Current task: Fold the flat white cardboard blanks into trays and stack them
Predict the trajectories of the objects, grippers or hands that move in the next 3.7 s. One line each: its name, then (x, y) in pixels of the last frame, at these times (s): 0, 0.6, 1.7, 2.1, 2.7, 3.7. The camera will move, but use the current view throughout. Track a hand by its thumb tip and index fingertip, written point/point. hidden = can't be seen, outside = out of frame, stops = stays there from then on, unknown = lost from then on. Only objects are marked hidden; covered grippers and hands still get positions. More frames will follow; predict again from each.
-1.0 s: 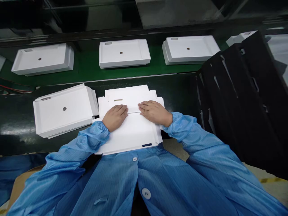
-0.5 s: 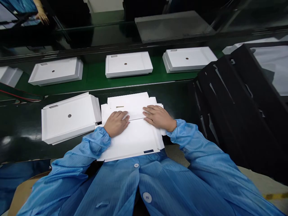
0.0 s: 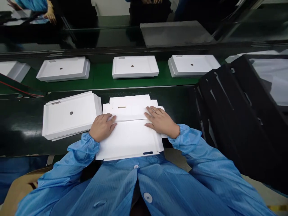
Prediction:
white cardboard tray blank: (130, 136) (131, 139) (131, 139) (131, 140) (133, 139) (141, 138)
left hand: (117, 124)/(117, 117) (117, 126)/(118, 122) (116, 126)/(117, 122) (113, 128)/(114, 121) (112, 133)/(111, 124) (120, 122)/(123, 121)
right hand: (146, 124)/(145, 114) (121, 130)/(119, 119) (121, 127)/(119, 122) (119, 126)/(118, 123) (125, 126)/(122, 123) (126, 123)/(128, 123)

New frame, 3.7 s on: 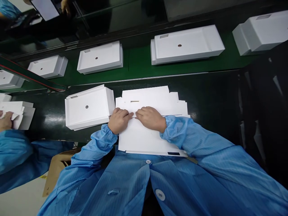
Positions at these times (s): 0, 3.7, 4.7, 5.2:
white cardboard tray blank: (152, 133) (154, 126) (145, 121) (146, 126)
left hand: (129, 116)/(132, 114) (122, 122)/(120, 109) (132, 101)/(133, 84) (129, 105)/(128, 98)
right hand: (136, 117)/(138, 117) (192, 113)/(189, 112) (157, 97)/(156, 92) (158, 100)/(158, 95)

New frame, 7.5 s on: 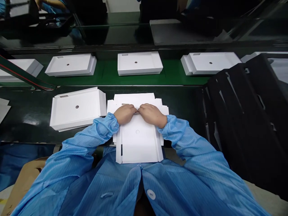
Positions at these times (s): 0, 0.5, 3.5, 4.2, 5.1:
white cardboard tray blank: (138, 132) (138, 132) (138, 122) (134, 131) (136, 131)
left hand: (134, 112)/(135, 113) (133, 111)/(135, 103) unknown
right hand: (141, 112)/(140, 113) (140, 111)/(137, 106) (140, 97)/(142, 97) (140, 106)/(142, 105) (143, 106)/(146, 107)

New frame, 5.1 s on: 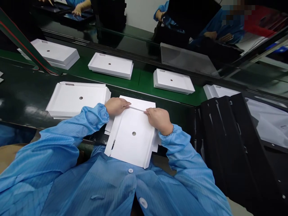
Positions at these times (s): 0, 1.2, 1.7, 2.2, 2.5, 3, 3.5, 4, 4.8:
white cardboard tray blank: (134, 134) (135, 139) (136, 141) (134, 139) (132, 138) (131, 136) (132, 131) (143, 116) (138, 118)
left hand: (129, 106)/(131, 104) (122, 136)/(130, 119) (122, 139)/(131, 123) (119, 139)/(127, 121) (118, 137)/(120, 116) (115, 137)/(119, 116) (118, 127)/(123, 107) (106, 100)/(111, 90) (114, 107)/(113, 98)
right hand: (146, 112)/(148, 113) (132, 109)/(130, 102) (131, 110)/(130, 105) (127, 109)/(126, 106) (125, 109)/(124, 102) (123, 109)/(121, 102) (127, 98)/(129, 103) (163, 85)/(165, 89) (159, 101)/(159, 102)

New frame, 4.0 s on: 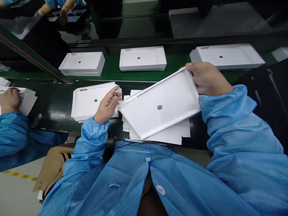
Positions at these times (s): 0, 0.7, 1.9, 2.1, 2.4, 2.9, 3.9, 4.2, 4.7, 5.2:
white cardboard tray blank: (160, 107) (154, 110) (163, 123) (164, 122) (163, 122) (164, 123) (164, 122) (167, 123) stops
left hand: (118, 99)/(120, 87) (127, 104)/(124, 95) (134, 121)/(134, 116) (137, 120)/(134, 116) (137, 114)/(135, 114) (138, 117)/(136, 114) (138, 109)/(136, 109) (142, 110)/(139, 111) (139, 110)/(137, 101) (141, 113)/(142, 107)
right hand: (181, 66)/(184, 71) (176, 86)/(176, 88) (179, 99)/(178, 100) (178, 99)/(178, 100) (179, 100)/(178, 101) (180, 101)/(177, 101) (185, 101)/(179, 103) (186, 103)/(180, 104) (187, 102)/(180, 99) (187, 100)/(181, 98)

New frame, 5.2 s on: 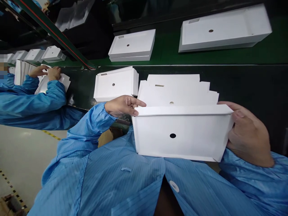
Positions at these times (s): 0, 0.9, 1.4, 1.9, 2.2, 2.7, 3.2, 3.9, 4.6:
white cardboard tray blank: (173, 136) (171, 133) (169, 131) (169, 129) (166, 123) (165, 118) (164, 117) (164, 111) (116, 90)
left hand: (139, 117)/(145, 108) (141, 119)/(142, 106) (141, 113)/(138, 95) (142, 113)/(145, 107) (139, 108)/(139, 102) (135, 101)/(136, 100) (134, 100)/(135, 100) (134, 89)/(135, 91) (96, 75)/(95, 76)
right hand: (227, 113)/(219, 106) (233, 118)/(229, 116) (227, 120)/(225, 119) unknown

